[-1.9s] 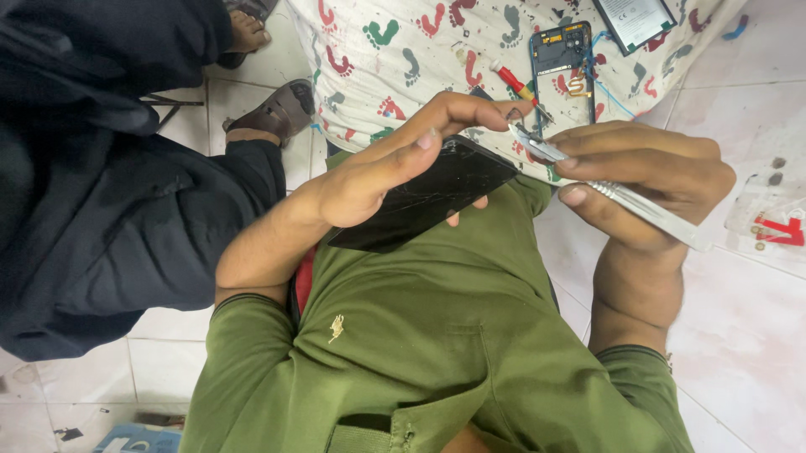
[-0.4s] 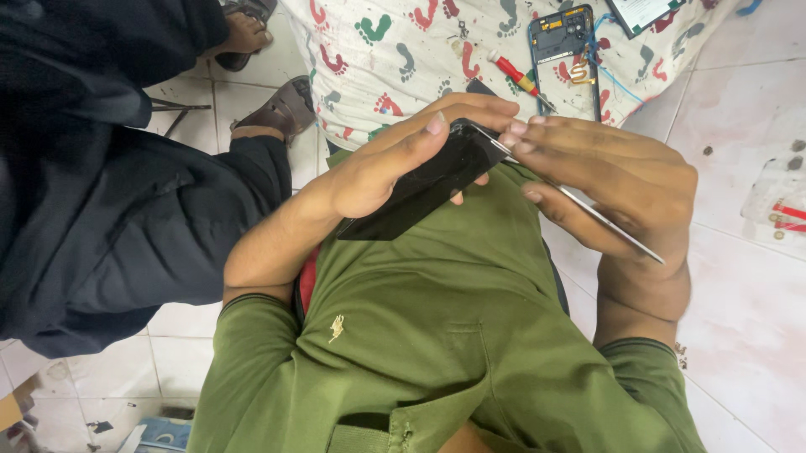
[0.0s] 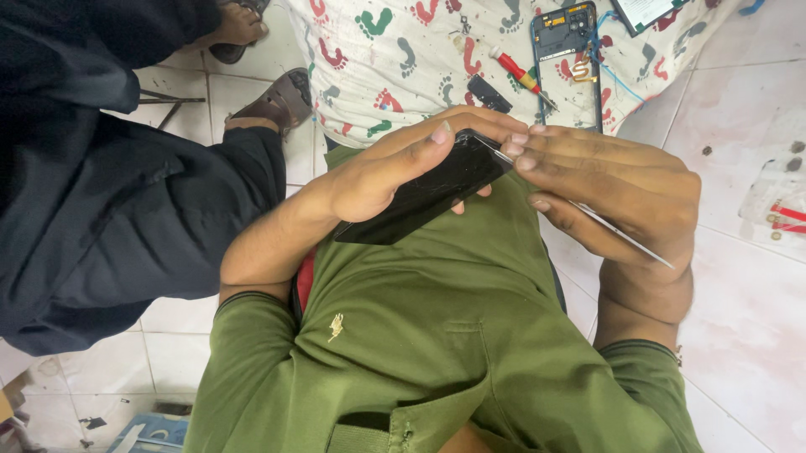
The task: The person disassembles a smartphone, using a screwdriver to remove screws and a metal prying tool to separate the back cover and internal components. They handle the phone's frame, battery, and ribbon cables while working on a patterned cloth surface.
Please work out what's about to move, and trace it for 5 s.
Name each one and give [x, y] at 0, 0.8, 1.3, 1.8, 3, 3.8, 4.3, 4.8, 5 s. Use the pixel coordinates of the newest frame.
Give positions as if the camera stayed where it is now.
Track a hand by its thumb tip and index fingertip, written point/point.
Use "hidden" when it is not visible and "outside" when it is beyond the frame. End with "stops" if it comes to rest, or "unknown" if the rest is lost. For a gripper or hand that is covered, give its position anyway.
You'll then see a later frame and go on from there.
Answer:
metal scalpel: [576, 203] [618, 238] [632, 225] [614, 215] [622, 261] [597, 240] [557, 210] [561, 212] [562, 217]
phone midframe with black and silver plate: [426, 184] [472, 210] [443, 237] [443, 233] [451, 234] [430, 212] [415, 199] [421, 201] [424, 206]
cracked phone display panel: [426, 191] [472, 215] [443, 241] [443, 238] [451, 240] [425, 247] [420, 223] [426, 232] [426, 233]
left hand: [440, 126]/[505, 148] [466, 206]/[516, 209] [480, 226]/[528, 225] [483, 217]/[523, 223] [472, 227]/[515, 232] [464, 185]/[503, 193] [474, 159]/[503, 161] [476, 210]/[505, 174] [483, 226]/[508, 186]
right hand: [526, 197]/[531, 159] [563, 251]/[558, 225] [596, 257]/[575, 236] [582, 256]/[559, 228] [559, 272]/[553, 252] [536, 263]/[524, 230] [492, 213]/[495, 199] [489, 211]/[506, 207] [487, 218]/[507, 212]

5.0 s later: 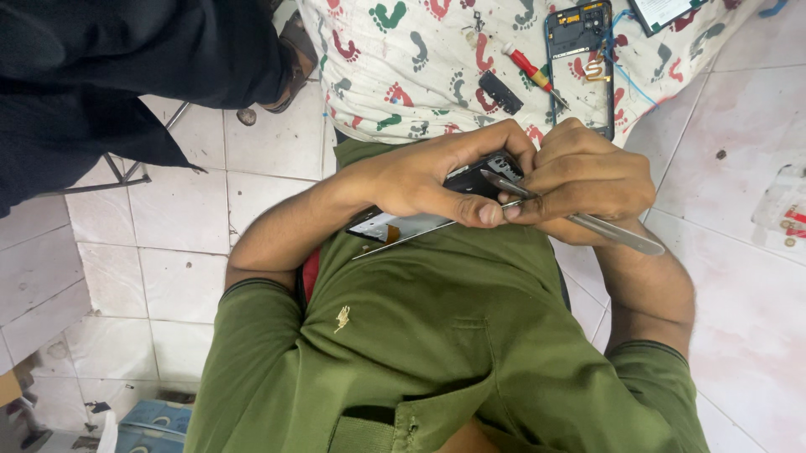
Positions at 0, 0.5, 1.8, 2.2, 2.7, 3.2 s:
metal scalpel: [576, 215] [570, 214] [527, 208] [502, 220] [487, 250] [612, 198]
phone midframe with black and silver plate: [435, 201] [438, 200] [456, 143] [453, 139] [407, 60] [403, 100]
cracked phone display panel: [436, 229] [433, 228] [488, 134] [481, 131] [445, 158] [546, 98]
left hand: [495, 223]/[521, 183] [490, 222]/[518, 185] [508, 162]/[474, 90] [508, 160]/[470, 93] [451, 45]/[419, 15] [443, 143]/[401, 57]
right hand: [499, 215]/[519, 210] [496, 212]/[521, 210] [475, 186]/[504, 148] [473, 158]/[492, 173] [458, 187]/[484, 205] [597, 109]/[573, 137]

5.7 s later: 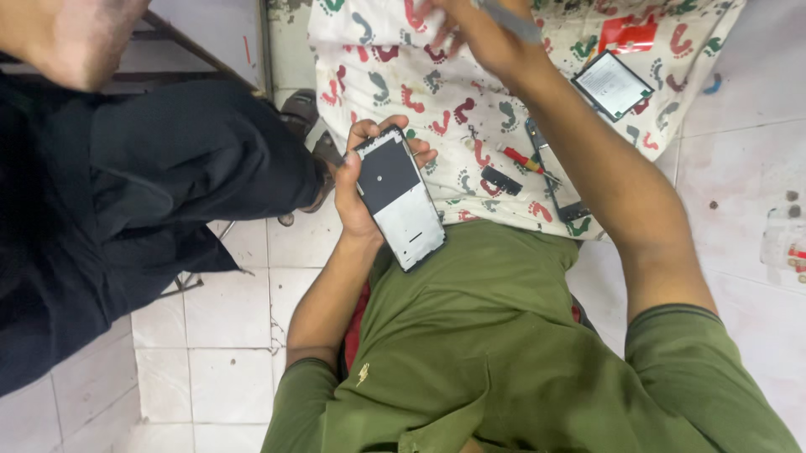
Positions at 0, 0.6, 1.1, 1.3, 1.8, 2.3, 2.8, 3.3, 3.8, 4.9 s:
metal scalpel: [506, 18] [527, 250] [521, 261] [526, 269] [535, 253] [563, 280] [518, 254] [525, 254] [536, 252] [527, 273]
phone midframe with black and silver plate: [398, 199] [412, 217] [440, 239] [449, 243] [447, 239] [461, 240] [468, 242] [476, 248] [478, 246] [498, 220]
left hand: [349, 156]/[376, 136] [325, 191]/[390, 138] [377, 228]/[436, 168] [403, 234]/[451, 172] [392, 208]/[452, 169] [397, 181]/[474, 166] [407, 195]/[481, 177] [420, 196]/[500, 186] [432, 186]/[506, 182] [480, 149]/[526, 167]
right hand: outside/[419, 4] [475, 235]/[469, 232] [477, 230]/[482, 225] [479, 234]/[481, 220] [495, 223]/[501, 214] [515, 232]/[525, 213] [463, 234]/[477, 223] [468, 243]/[473, 236] [479, 255]/[482, 248] [480, 277]/[483, 273]

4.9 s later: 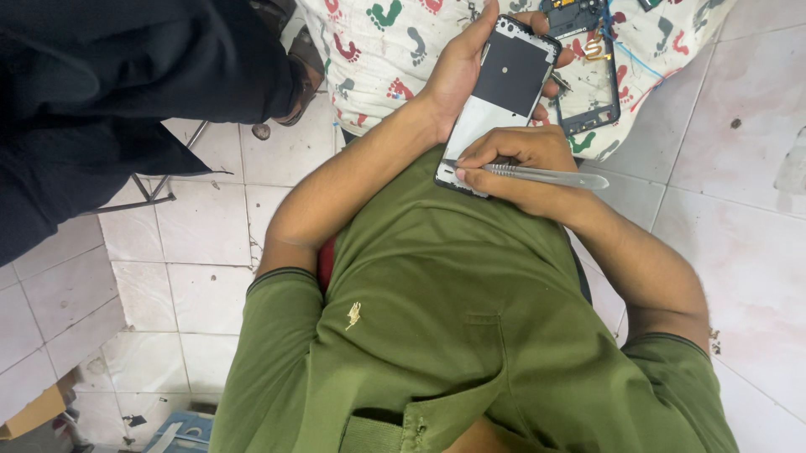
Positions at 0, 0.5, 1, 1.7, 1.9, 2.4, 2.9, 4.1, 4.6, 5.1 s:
metal scalpel: [526, 172] [521, 173] [592, 67] [545, 132] [503, 196] [524, 184] [539, 199] [524, 166] [533, 165] [607, 155]
phone midframe with black and silver plate: [499, 106] [499, 104] [491, 112] [486, 114] [482, 112] [509, 117] [508, 126] [500, 128] [506, 122] [427, 43]
left hand: outside/[546, 28] outside/[546, 30] [480, 8]/[541, 37] [464, 9]/[533, 34] [465, 9]/[526, 36] [535, 20]/[579, 64] [537, 23]/[582, 74] [530, 30]/[571, 71] [532, 31]/[573, 72] [320, 18]/outside
right hand: [468, 175]/[472, 170] [462, 180]/[466, 175] [513, 71]/[515, 59] [481, 116]/[488, 109] [448, 193]/[448, 189] [466, 193]/[462, 187] [485, 210]/[480, 207] [486, 206]/[476, 207] [480, 200]/[469, 200] [552, 121]/[525, 103]

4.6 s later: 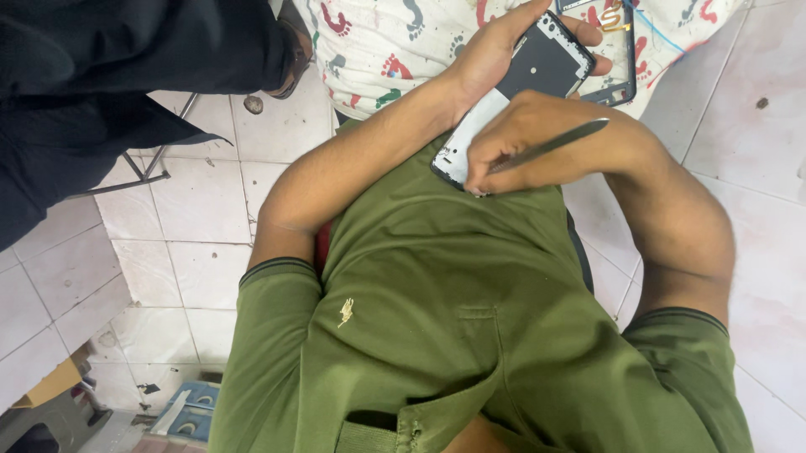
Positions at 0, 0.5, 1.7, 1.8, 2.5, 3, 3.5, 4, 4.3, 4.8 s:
metal scalpel: [542, 148] [626, 138] [500, 208] [501, 213] [531, 199] [510, 191] [565, 218] [497, 220] [502, 210] [498, 205]
phone midframe with black and silver plate: [513, 101] [425, 12] [432, 93] [432, 92] [442, 80] [449, 79] [417, 70] [426, 81] [431, 78] [424, 80]
left hand: outside/[587, 43] outside [361, 175]/[376, 88] [362, 177]/[382, 97] [349, 157]/[395, 68] [356, 171]/[411, 68] [298, 133]/[358, 46] [320, 194]/[374, 75] [314, 166]/[367, 75] [304, 125]/[365, 67]
right hand: [483, 187]/[471, 187] [566, 101]/[535, 80] [422, 174]/[465, 182] [423, 172]/[470, 189] [442, 181]/[511, 183] [421, 161]/[485, 175] [482, 179]/[539, 196] [413, 164]/[473, 193] [427, 159]/[484, 191] [426, 152]/[465, 171]

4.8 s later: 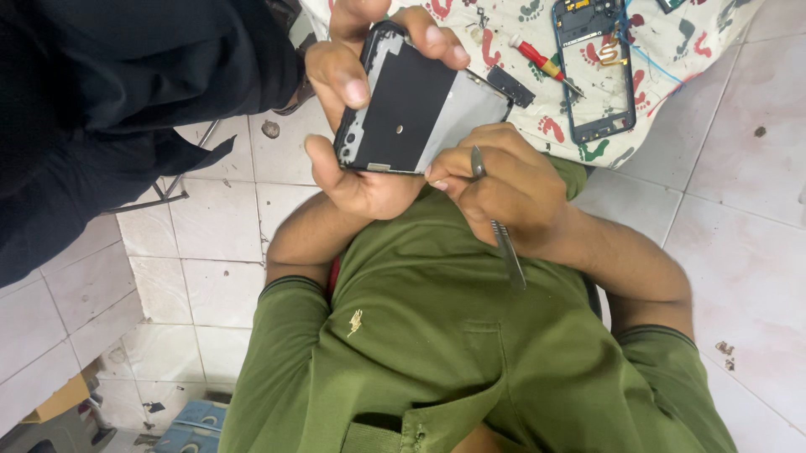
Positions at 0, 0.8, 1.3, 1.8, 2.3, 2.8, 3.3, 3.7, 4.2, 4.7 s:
metal scalpel: [496, 221] [482, 212] [476, 209] [478, 203] [459, 185] [458, 181] [474, 189] [471, 187] [527, 165] [473, 184]
phone midframe with black and silver plate: [428, 108] [401, 79] [360, 72] [357, 63] [376, 54] [382, 56] [351, 56] [353, 61] [358, 61] [363, 69]
left hand: [320, 147]/[376, 97] [270, 77]/[352, 48] [214, 54]/[301, 11] [221, 47]/outside [241, 35]/[315, 12] [262, 25]/[355, 19] [262, 40]/outside [246, 55]/outside [226, 48]/[289, 42] [230, 70]/[292, 20]
right hand: [430, 172]/[466, 189] [431, 166]/[439, 172] [433, 165]/[437, 171] [435, 163]/[437, 166] [422, 141]/[429, 150] [409, 137]/[430, 149] [418, 157]/[458, 168] [414, 149]/[460, 174] [459, 137]/[500, 149] [408, 144]/[456, 167]

